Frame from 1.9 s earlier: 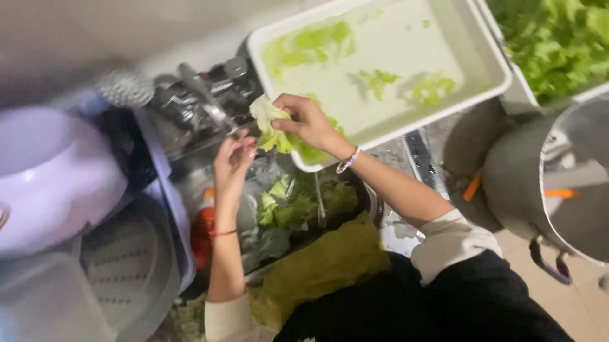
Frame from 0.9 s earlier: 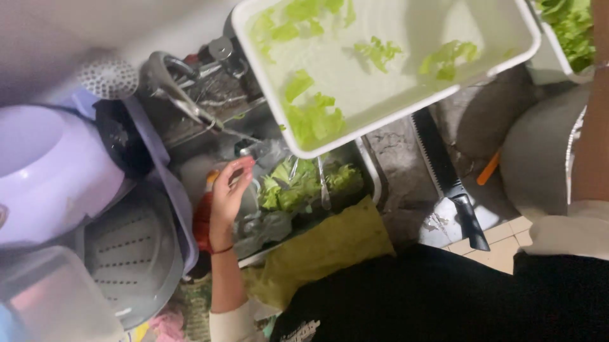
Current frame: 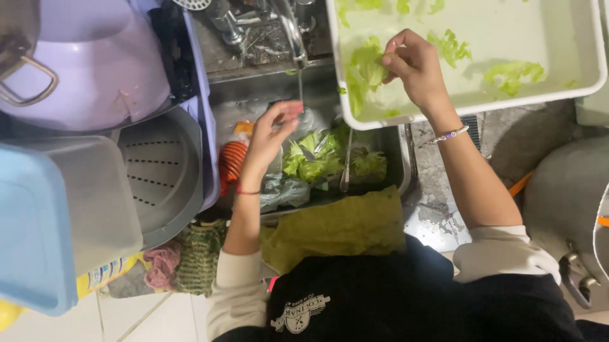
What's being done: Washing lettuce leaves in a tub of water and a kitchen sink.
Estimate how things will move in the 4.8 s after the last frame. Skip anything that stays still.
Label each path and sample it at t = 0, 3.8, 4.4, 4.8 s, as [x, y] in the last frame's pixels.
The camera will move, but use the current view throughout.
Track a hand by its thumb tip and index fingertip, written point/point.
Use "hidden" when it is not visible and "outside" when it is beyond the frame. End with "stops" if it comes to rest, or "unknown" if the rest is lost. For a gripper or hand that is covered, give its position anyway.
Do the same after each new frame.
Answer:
green lettuce leaf: [373, 11] [373, 11] [363, 18] [329, 41]
left hand: [299, 122]/[301, 107] [310, 133]/[315, 121] [304, 127]/[309, 113] [312, 84]/[308, 66]
right hand: [385, 58]/[390, 55] [559, 10]/[556, 6] [369, 25]/[373, 9] [345, 48]/[345, 33]

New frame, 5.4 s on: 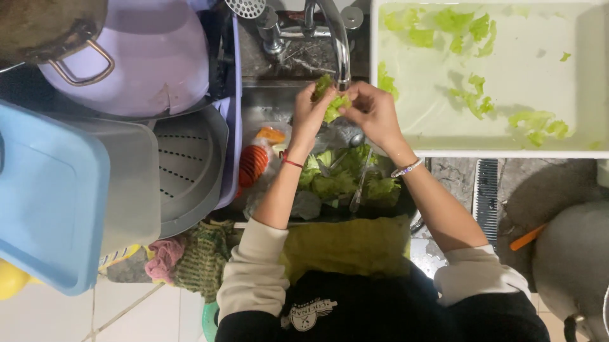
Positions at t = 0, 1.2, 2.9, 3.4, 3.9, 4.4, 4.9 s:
green lettuce leaf: [330, 99] [569, 84] hidden hidden hidden hidden hidden
green lettuce leaf: [386, 82] [386, 82] [386, 82] [393, 107] [362, 101] [348, 89] [351, 95]
left hand: [332, 85]/[335, 86] [330, 118]/[333, 100] [312, 141]/[315, 127] [323, 135]/[326, 120] [357, 99]/[354, 91] [348, 87]/[346, 90] [349, 101]/[346, 93]
right hand: [341, 107]/[343, 95] [570, 74]/[572, 79] [579, 54]/[592, 47] [385, 99]/[388, 95] [365, 89]/[364, 82] [352, 86]/[357, 86] [352, 101]/[353, 87]

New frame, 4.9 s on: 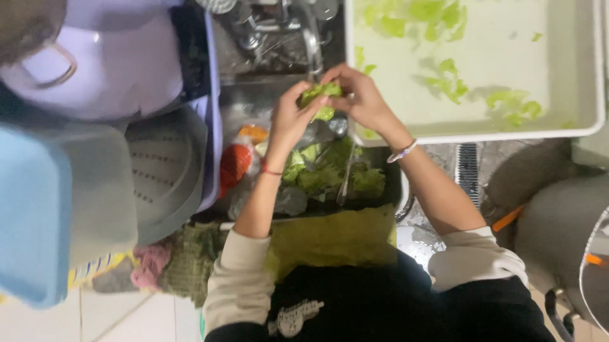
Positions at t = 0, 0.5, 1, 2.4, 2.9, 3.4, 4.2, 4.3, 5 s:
bunch of small lettuce scraps: hidden [385, 74] [385, 74] [328, 83] [321, 97] [325, 92] [307, 110] [310, 111] [313, 106]
clump of torn lettuce: [433, 14] [433, 14] [433, 14] [433, 14] [384, 12] [357, 53] hidden hidden hidden
left hand: [325, 100]/[322, 91] [316, 126]/[320, 117] [308, 131]/[311, 121] [317, 91]/[320, 87] [311, 99]/[315, 92] [303, 87]/[320, 84] [298, 95]/[312, 82] [297, 95]/[310, 84] [303, 89]/[306, 89]

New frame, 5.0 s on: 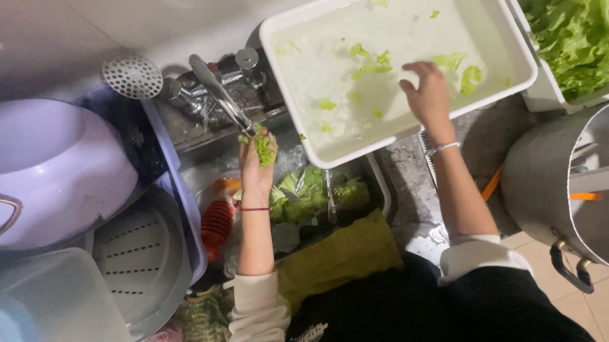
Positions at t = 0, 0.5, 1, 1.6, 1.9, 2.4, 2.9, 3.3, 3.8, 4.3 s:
ragged lettuce piece: [371, 62] [345, 71] hidden hidden hidden hidden hidden hidden hidden hidden
frilly lettuce piece: [457, 69] [457, 69] [457, 69] [457, 69] [457, 69] [457, 69] [389, 107] [374, 125] hidden hidden
left hand: [251, 134]/[254, 133] [257, 134]/[263, 137] [246, 132]/[264, 126] [251, 136]/[262, 125] [254, 138]/[259, 135] [254, 135]/[263, 141] [251, 135]/[262, 140] [252, 135]/[261, 137] [238, 134]/[260, 123] [254, 131]/[261, 126]
right hand: [396, 84]/[398, 71] [331, 82]/[339, 53] [320, 152]/[315, 146] [272, 152]/[258, 131] [334, 105]/[324, 86] [436, 51]/[468, 24] [383, 114]/[387, 115] [369, 134]/[367, 133] [267, 152]/[260, 138] [318, 99]/[315, 92]

